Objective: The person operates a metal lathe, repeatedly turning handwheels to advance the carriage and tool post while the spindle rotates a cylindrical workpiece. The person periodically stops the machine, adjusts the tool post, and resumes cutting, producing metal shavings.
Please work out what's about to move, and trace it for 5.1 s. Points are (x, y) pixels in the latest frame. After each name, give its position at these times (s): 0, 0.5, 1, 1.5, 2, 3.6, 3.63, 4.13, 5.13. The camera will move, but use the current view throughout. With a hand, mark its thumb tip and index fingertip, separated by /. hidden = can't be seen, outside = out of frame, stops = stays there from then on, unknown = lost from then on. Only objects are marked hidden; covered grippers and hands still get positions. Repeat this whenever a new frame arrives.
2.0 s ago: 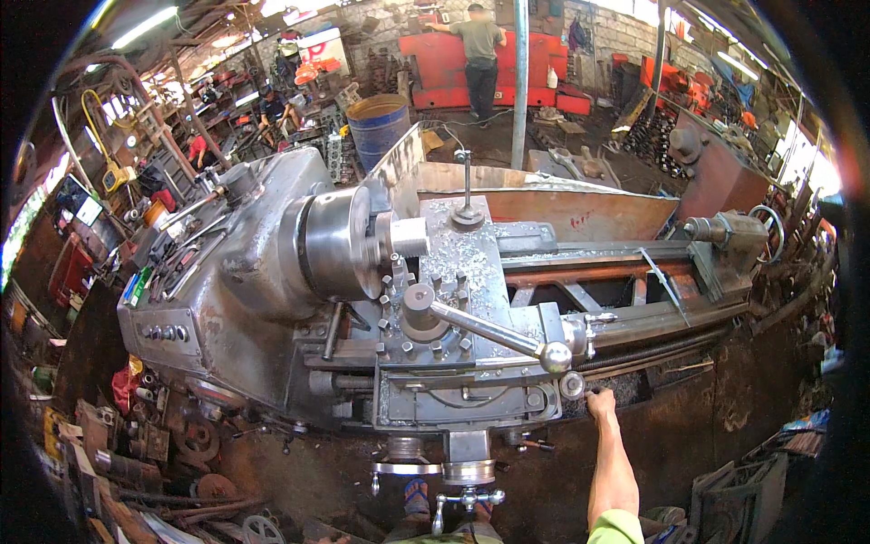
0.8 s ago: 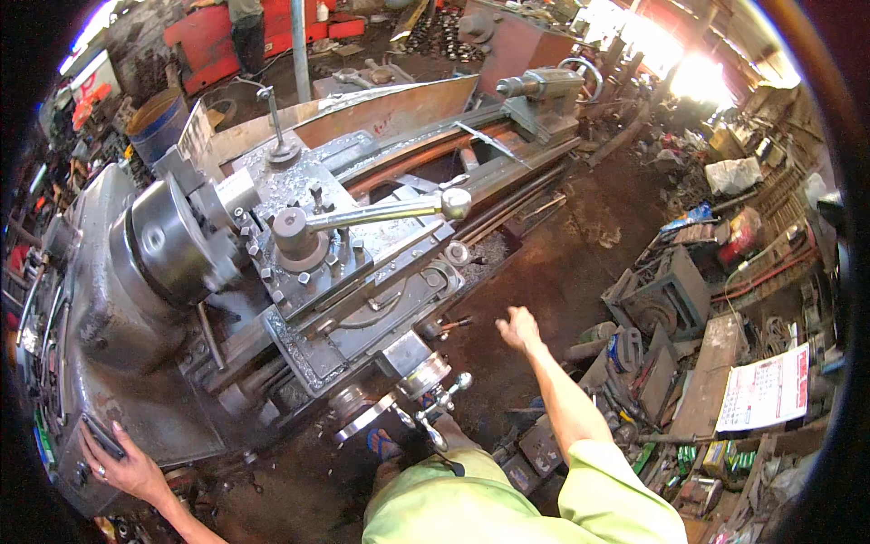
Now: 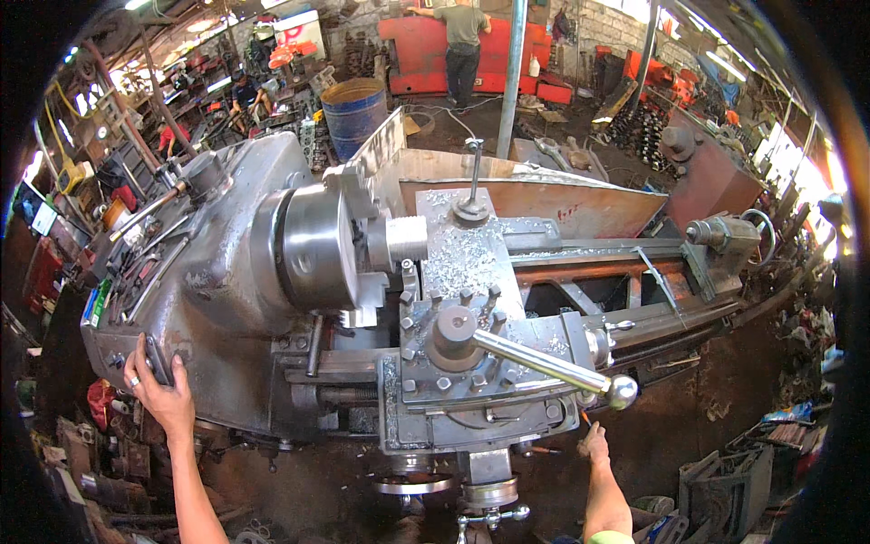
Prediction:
orange lever with black grip: (586, 419) (578, 438) (578, 438) (578, 438) (578, 438) (578, 438) (578, 438) (578, 438) (573, 431)
left hand: (169, 360)/(139, 337) (177, 358)/(146, 333) (184, 359)/(153, 335) (182, 362)/(151, 338) (181, 363)/(151, 341) (182, 362)/(152, 340) (182, 362)/(152, 340) (354, 479)/(340, 460) (348, 515)/(334, 501)
right hand: (581, 442)/(597, 425) (548, 494)/(566, 486) (464, 537)/(471, 522) (483, 530)/(500, 522) (485, 532)/(519, 505) (511, 520)/(498, 513) (507, 519)/(495, 512) (499, 528)/(512, 503) (567, 439)/(576, 433)

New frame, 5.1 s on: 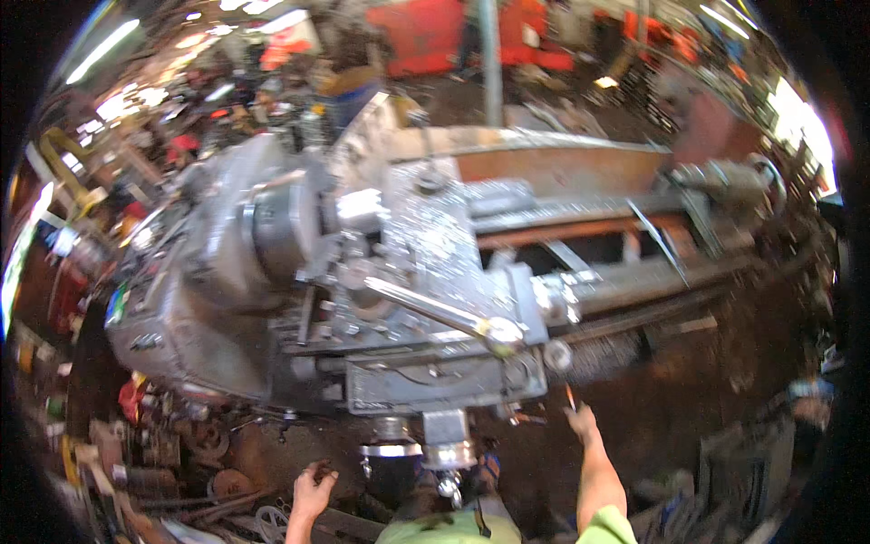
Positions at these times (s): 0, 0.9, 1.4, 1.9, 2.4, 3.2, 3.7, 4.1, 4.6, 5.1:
orange lever with black grip: (571, 398) (589, 382) (599, 391) (591, 390) (580, 388) stops
left hand: (333, 475)/(324, 462) (172, 332)/(153, 317) (178, 335)/(154, 319) (171, 330)/(153, 314) (376, 441)/(381, 426) (446, 460)/(456, 446) (454, 461)/(452, 445) unknown
right hand: (564, 407)/(576, 401) (585, 396)/(594, 390) (581, 409)/(602, 387) (545, 431)/(566, 420) (448, 489)/(495, 449) (467, 476)/(465, 443) (473, 475)/(462, 445) (474, 474)/(460, 446) stops

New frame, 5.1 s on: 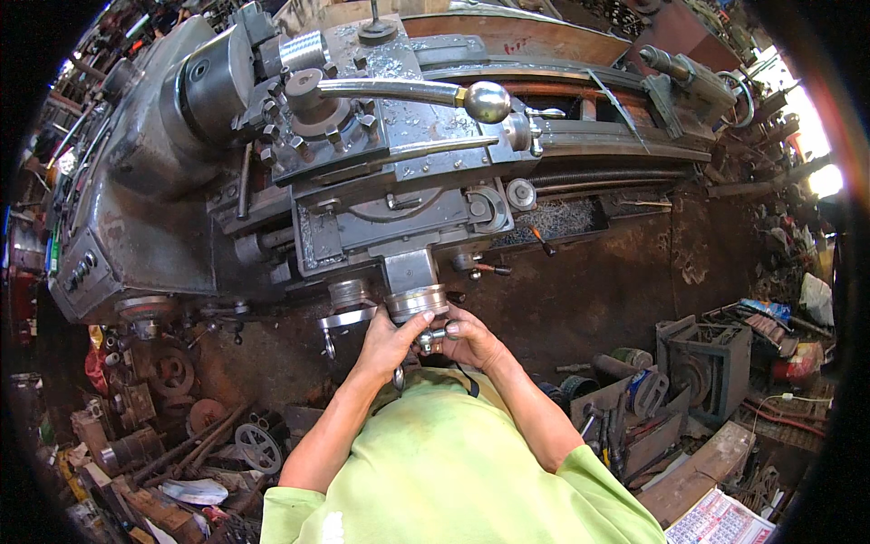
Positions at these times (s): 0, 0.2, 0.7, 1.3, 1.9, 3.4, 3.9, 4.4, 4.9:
orange lever with black grip: (542, 241) (542, 241) (542, 241) (542, 241) (542, 241) (548, 219) (548, 217) hidden hidden
left hand: (427, 314)/(415, 299) (426, 314)/(410, 299) (429, 315)/(409, 306) (378, 349)/(380, 347) (345, 439)/(338, 444) (348, 419)/(339, 418) (220, 327)/(215, 312) (106, 240)/(87, 230) (108, 242)/(89, 231)
right hand: (454, 327)/(422, 304) (453, 328)/(422, 304) (455, 329)/(420, 308) (524, 285)/(535, 280) (516, 276)/(530, 269) (537, 223)/(541, 214) (527, 293)/(539, 280) (467, 337)/(498, 313) (440, 329)/(486, 303)

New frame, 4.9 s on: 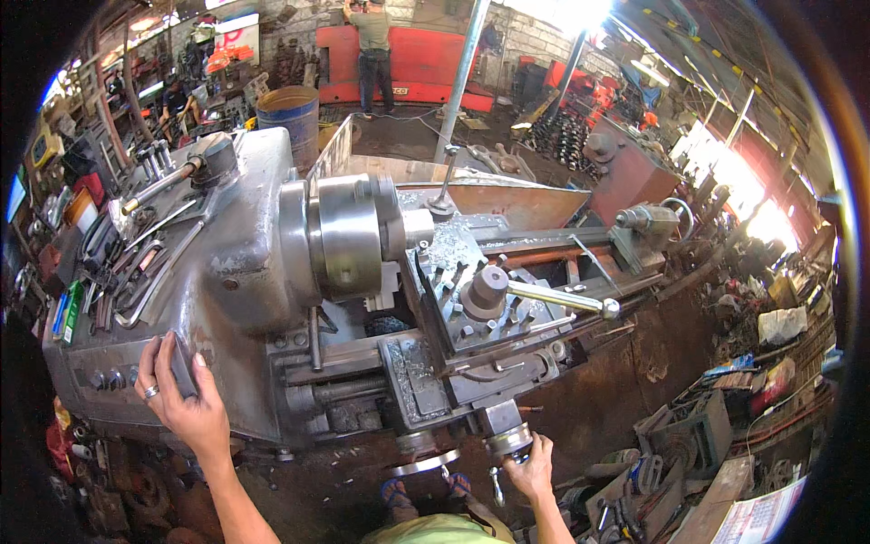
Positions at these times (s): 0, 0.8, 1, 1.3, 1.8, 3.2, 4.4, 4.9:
left hand: (191, 359)/(167, 334) (190, 359)/(170, 336) (188, 358)/(169, 337) (187, 358)/(168, 337) (185, 359)/(166, 338) (179, 361)/(160, 340) (171, 349)/(147, 331) (165, 354)/(138, 332)
right hand: (506, 459)/(537, 433) (508, 455)/(534, 433) (509, 455)/(535, 433) (510, 455)/(536, 432) (513, 459)/(550, 434) (490, 479)/(498, 484) (560, 392)/(570, 384) (551, 372)/(551, 372)

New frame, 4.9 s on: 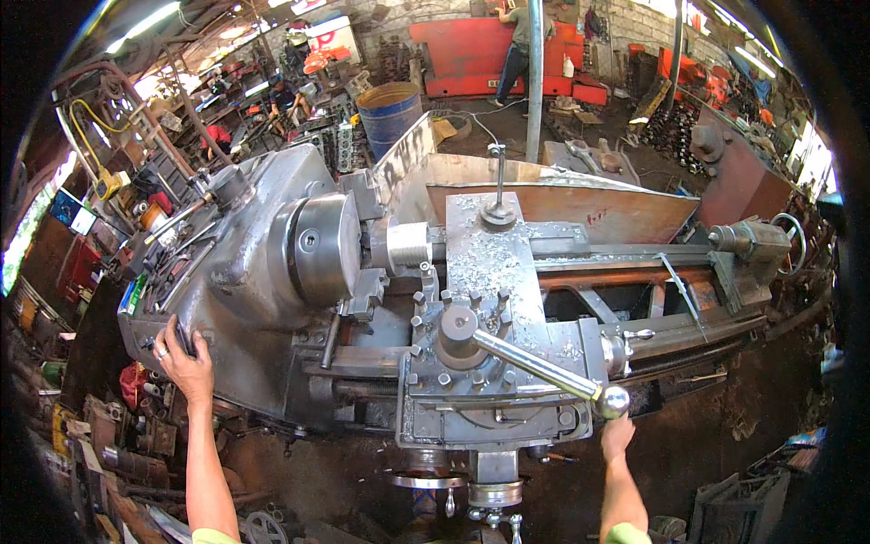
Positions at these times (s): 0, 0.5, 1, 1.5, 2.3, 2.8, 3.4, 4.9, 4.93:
chrome ball-crank cross-slide handwheel: (495, 517) (495, 517) (495, 517) (509, 509) (494, 515) (492, 516) (491, 518) (471, 518) (472, 518)
orange lever with black grip: (610, 423) (591, 450) stops
left hand: (191, 335)/(170, 318) (192, 333)/(172, 317) (195, 336)/(179, 319) (197, 339)/(182, 322) (197, 342)/(183, 324) (195, 343)/(183, 327) stops
right hand: (612, 419)/(613, 418) (577, 476)/(595, 467) (548, 533)/(539, 523) (522, 518)/(531, 508) (492, 529)/(521, 509) (489, 533)/(517, 511) (507, 525)/(531, 503) (479, 516)/(521, 496) (479, 516)/(521, 496)

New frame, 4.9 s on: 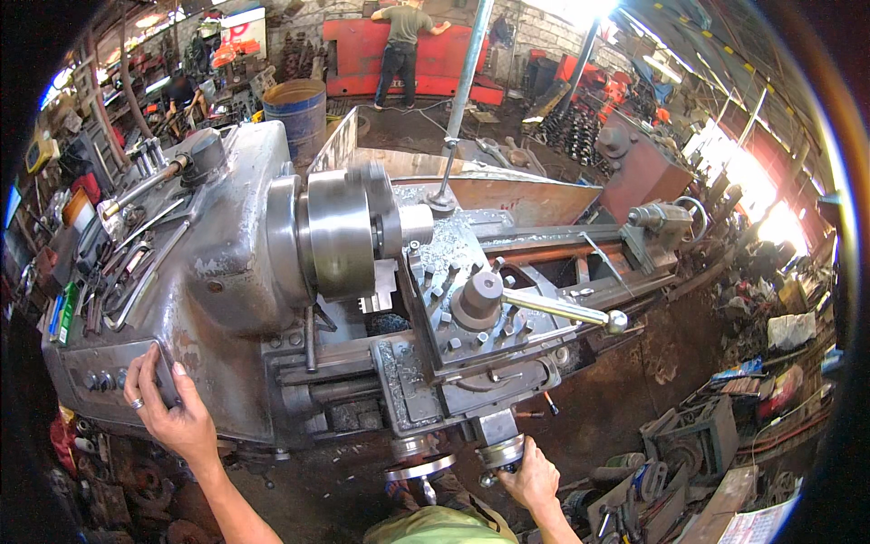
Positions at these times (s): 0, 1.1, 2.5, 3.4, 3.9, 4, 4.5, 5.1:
left hand: (169, 368)/(151, 350) (169, 363)/(150, 342) (476, 460)/(483, 448) (505, 454)/(496, 445) (506, 453)/(498, 447) (507, 454)/(498, 446) (509, 452)/(495, 444) (503, 455)/(485, 444)
right hand: (500, 471)/(529, 440) (502, 461)/(501, 448) (504, 476)/(514, 430) (526, 460)/(494, 444) (526, 460)/(493, 444) (526, 461)/(492, 444) (524, 461)/(491, 446) (525, 449)/(495, 444)

